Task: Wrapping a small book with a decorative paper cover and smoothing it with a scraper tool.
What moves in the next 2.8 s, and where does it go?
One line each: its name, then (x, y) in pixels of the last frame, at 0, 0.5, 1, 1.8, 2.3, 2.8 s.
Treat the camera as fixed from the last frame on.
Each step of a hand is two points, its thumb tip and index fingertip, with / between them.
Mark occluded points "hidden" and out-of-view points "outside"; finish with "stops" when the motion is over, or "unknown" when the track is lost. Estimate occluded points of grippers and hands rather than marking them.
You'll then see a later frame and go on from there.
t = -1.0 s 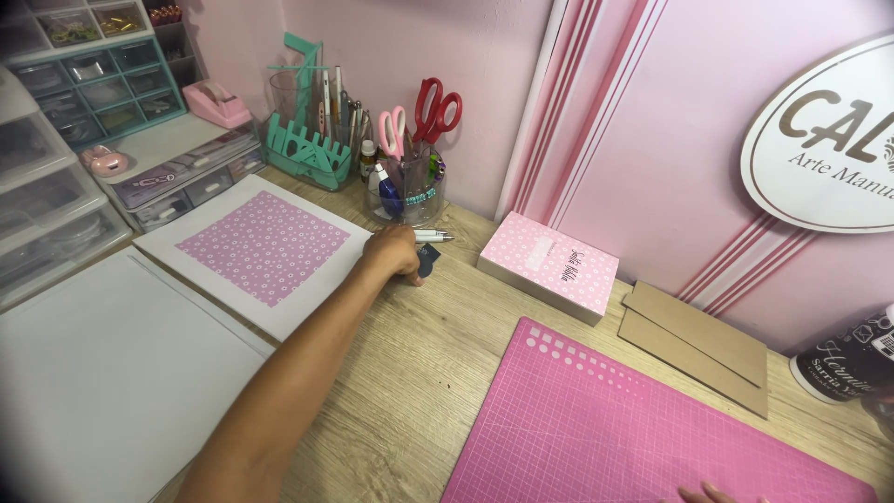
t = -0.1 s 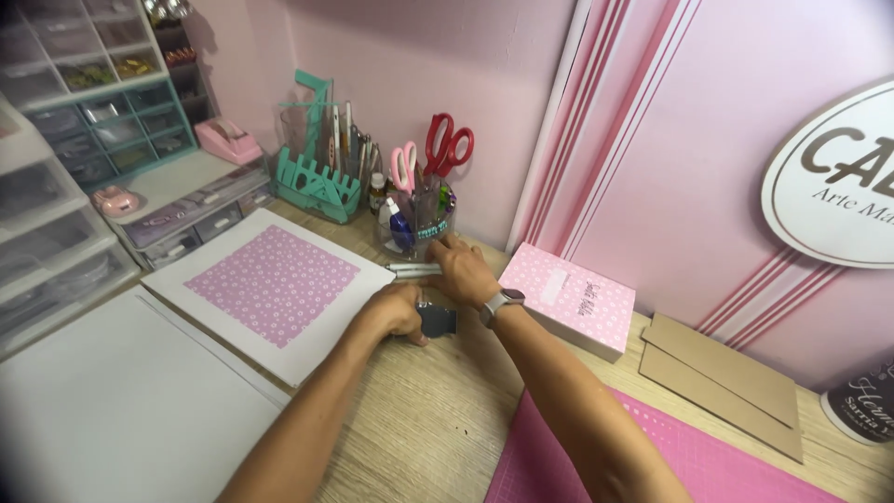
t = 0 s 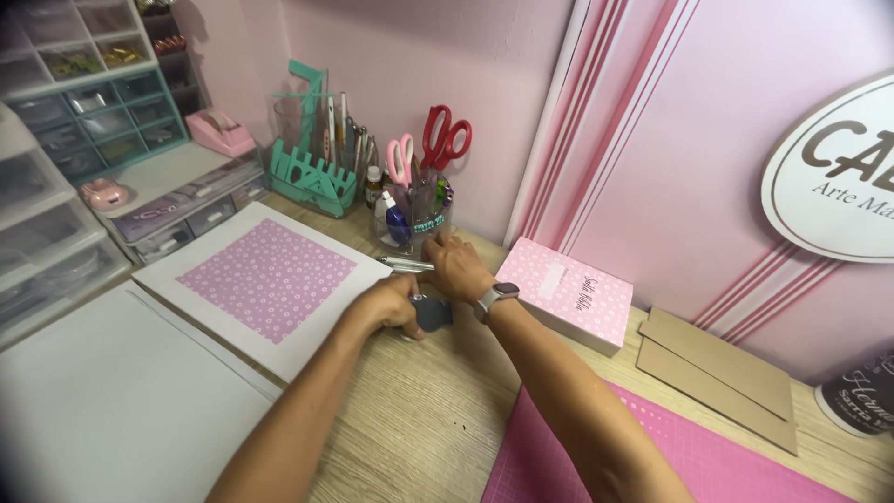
small dark card with metal charms: (432, 313) (404, 247) (457, 295) (503, 319) outside outside
white craft pens: (409, 265) (455, 283) (479, 330) (553, 356) outside outside
left hand: (420, 339)/(416, 304) (416, 280)/(392, 244) (407, 308)/(402, 288) (416, 345)/(413, 336) unknown
right hand: (418, 279)/(430, 258) (442, 272)/(437, 272) (454, 298)/(458, 302) (507, 319)/(509, 319) outside outside

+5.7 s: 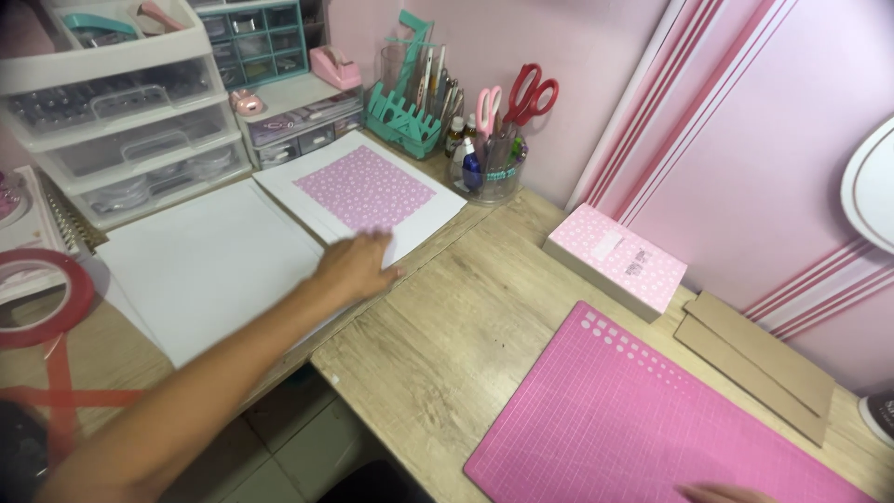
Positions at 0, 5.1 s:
pink patterned paper sheets: (363, 190) (606, 447)
left hand: (399, 271)/(384, 247) (441, 452)/(475, 433)

